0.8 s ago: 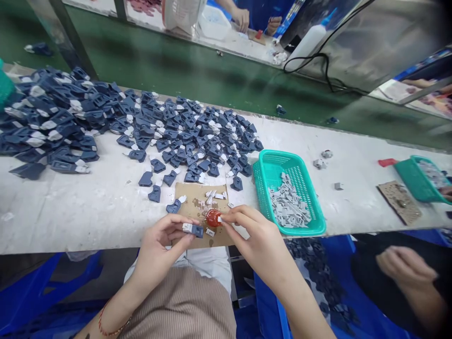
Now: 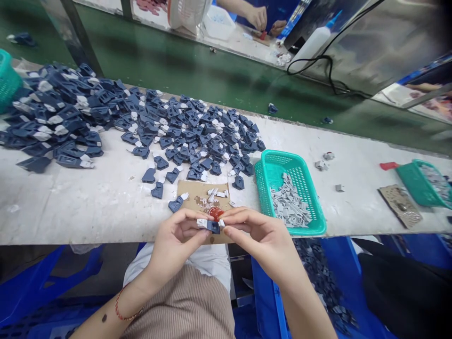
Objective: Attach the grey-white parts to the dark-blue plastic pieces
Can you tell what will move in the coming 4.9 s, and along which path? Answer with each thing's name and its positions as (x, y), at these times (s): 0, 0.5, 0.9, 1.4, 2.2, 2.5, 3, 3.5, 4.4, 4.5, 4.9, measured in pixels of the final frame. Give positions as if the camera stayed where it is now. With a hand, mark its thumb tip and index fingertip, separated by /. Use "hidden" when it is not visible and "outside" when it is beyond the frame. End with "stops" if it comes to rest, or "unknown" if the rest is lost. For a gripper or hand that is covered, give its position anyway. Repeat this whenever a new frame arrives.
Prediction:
dark-blue plastic piece with white tip: (210, 226) (208, 229) (210, 235) (205, 235) (180, 98) (189, 87) (167, 87) stops
small grey-white part: (221, 223) (214, 231) (220, 242) (217, 238) hidden hidden hidden hidden hidden hidden hidden
dark-blue plastic piece with white tip: (273, 108) (273, 108) (273, 108) (273, 108) (273, 108) (273, 108) (282, 60) outside (189, 216) (188, 220) (196, 225)
small grey-white part: hidden hidden hidden hidden hidden hidden hidden hidden (236, 212) (230, 216) (220, 216)
left hand: (211, 229)/(206, 223) (211, 235)/(206, 229) (215, 243)/(211, 234) (216, 240)/(220, 228) (200, 87)/(198, 82) (205, 77)/(200, 73) (236, 100)/(238, 95) (254, 66)/(242, 69) (199, 218)/(194, 212) (198, 222)/(195, 216) (201, 227)/(201, 218)
right hand: (224, 226)/(221, 224) (219, 233)/(214, 233) (229, 223)/(209, 217) (219, 220)/(203, 215) (286, 190)/(277, 192) (287, 190)/(282, 194) (293, 178)/(284, 178) (294, 184)/(287, 185) (241, 213)/(235, 212) (234, 216)/(227, 215) (228, 215)/(221, 220)

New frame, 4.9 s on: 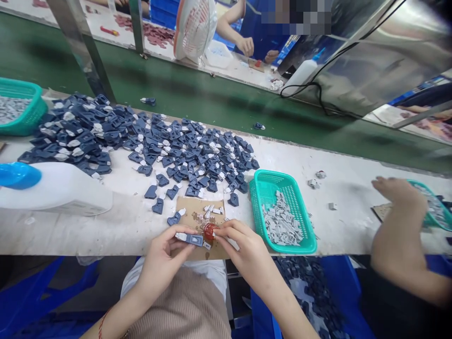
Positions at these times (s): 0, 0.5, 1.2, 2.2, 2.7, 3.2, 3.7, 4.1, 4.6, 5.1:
dark-blue plastic piece with white tip: (191, 239) (199, 237) (208, 237) (219, 235) (200, 171) (177, 105) (162, 104) (150, 104) stops
small grey-white part: (213, 233) (217, 233) (214, 240) (225, 236) hidden hidden hidden hidden hidden hidden
dark-blue plastic piece with white tip: (259, 125) (259, 125) (259, 125) (259, 125) (259, 125) (259, 125) (259, 125) (247, 89) (366, 58) (217, 212)
left hand: (195, 243)/(195, 234) (202, 242)/(203, 232) (212, 244)/(209, 234) (226, 239)/(223, 230) (207, 170)/(206, 167) (183, 104)/(180, 104) (203, 109)/(206, 99) (210, 116)/(212, 112) (245, 113)/(242, 111) (207, 203)/(217, 199)
right hand: (220, 233)/(214, 236) (219, 233)/(215, 235) (215, 243)/(212, 240) (240, 214)/(206, 212) (296, 200)/(287, 196) (286, 192)/(276, 193) (279, 193)/(267, 189) (273, 189)/(264, 191) (272, 185)/(264, 186) (272, 188)/(269, 189)

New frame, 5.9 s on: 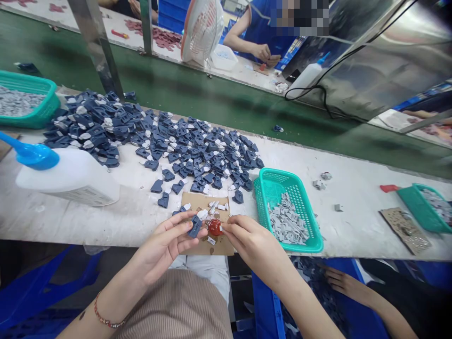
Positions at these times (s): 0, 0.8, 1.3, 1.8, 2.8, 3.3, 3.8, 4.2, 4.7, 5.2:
dark-blue plastic piece with white tip: (197, 224) (203, 231) (211, 225) (213, 230) (231, 234) (218, 174) (192, 107) (177, 105) (161, 102) (161, 102)
small grey-white part: (222, 228) (221, 226) (227, 227) (219, 231) (236, 237) hidden hidden hidden hidden hidden
dark-blue plastic piece with white tip: (278, 128) (278, 128) (278, 128) (278, 128) (278, 128) (278, 128) (278, 128) (278, 128) (231, 101) (268, 84)
left hand: (192, 223)/(196, 213) (207, 233)/(204, 223) (216, 228)/(206, 221) (218, 233)/(209, 226) (232, 238)/(233, 224) (222, 179)/(218, 166) (195, 107)/(192, 106) (199, 103)/(195, 96) (218, 112)/(215, 109) (245, 99)/(240, 92)
right hand: (227, 231)/(222, 232) (225, 227)/(224, 236) (228, 230)/(226, 230) (223, 234)/(218, 235) (242, 211)/(213, 208) (298, 202)/(286, 198) unknown

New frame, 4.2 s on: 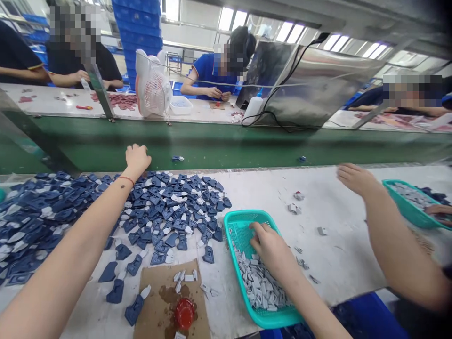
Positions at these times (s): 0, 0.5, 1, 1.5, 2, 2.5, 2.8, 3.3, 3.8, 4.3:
dark-blue plastic piece with white tip: (128, 166) (113, 166) (113, 166) (113, 166) (113, 166) (113, 166) hidden hidden hidden hidden
dark-blue plastic piece with white tip: (177, 158) (171, 159) (164, 174) (121, 330) outside outside outside outside outside outside
small grey-white part: hidden hidden hidden (208, 296) (171, 325) (168, 319) (170, 323) outside outside outside
left hand: (152, 157)/(149, 151) (173, 161)/(171, 157) (174, 164)/(171, 156) (149, 296)/(150, 279) outside/(145, 332) outside/(146, 330) outside/(145, 330) outside outside outside
right hand: (256, 236)/(248, 229) (252, 235)/(243, 235) (249, 239)/(242, 239) (214, 297)/(209, 293) (173, 323)/(171, 326) (172, 320)/(171, 330) (172, 321)/(170, 329) outside outside outside

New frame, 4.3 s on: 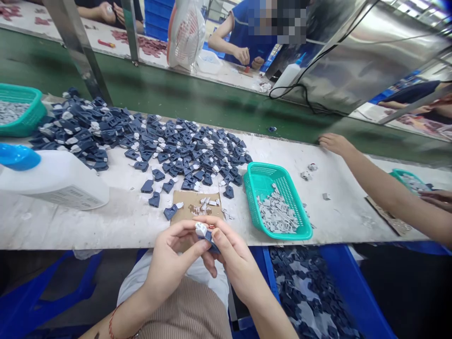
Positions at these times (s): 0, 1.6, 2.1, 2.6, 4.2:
dark-blue plastic piece with white tip: (206, 234) (186, 100) (167, 90) stops
white glue bottle with blue nozzle: (55, 181) (55, 181) (55, 181) (94, 234) hidden
left hand: (210, 240)/(207, 234) (187, 91)/(182, 89) (77, 199)/outside (119, 252)/(114, 223) unknown

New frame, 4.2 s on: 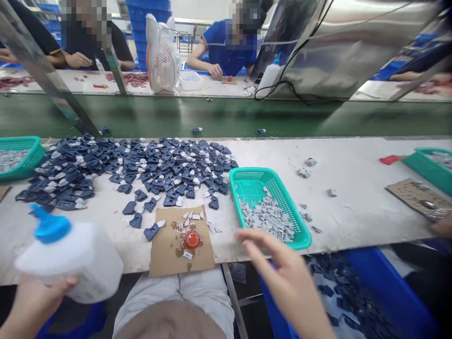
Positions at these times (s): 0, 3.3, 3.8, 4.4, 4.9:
dark-blue plastic piece with white tip: (261, 131) (197, 112) (154, 242) (169, 251) (179, 249)
small grey-white part: hidden (227, 244) (192, 235) (189, 233) (169, 250)
right hand: (241, 243)/(230, 237) (231, 257)/(223, 245) (197, 237)/(192, 235) (188, 233)/(189, 231) (169, 253)/(170, 247)

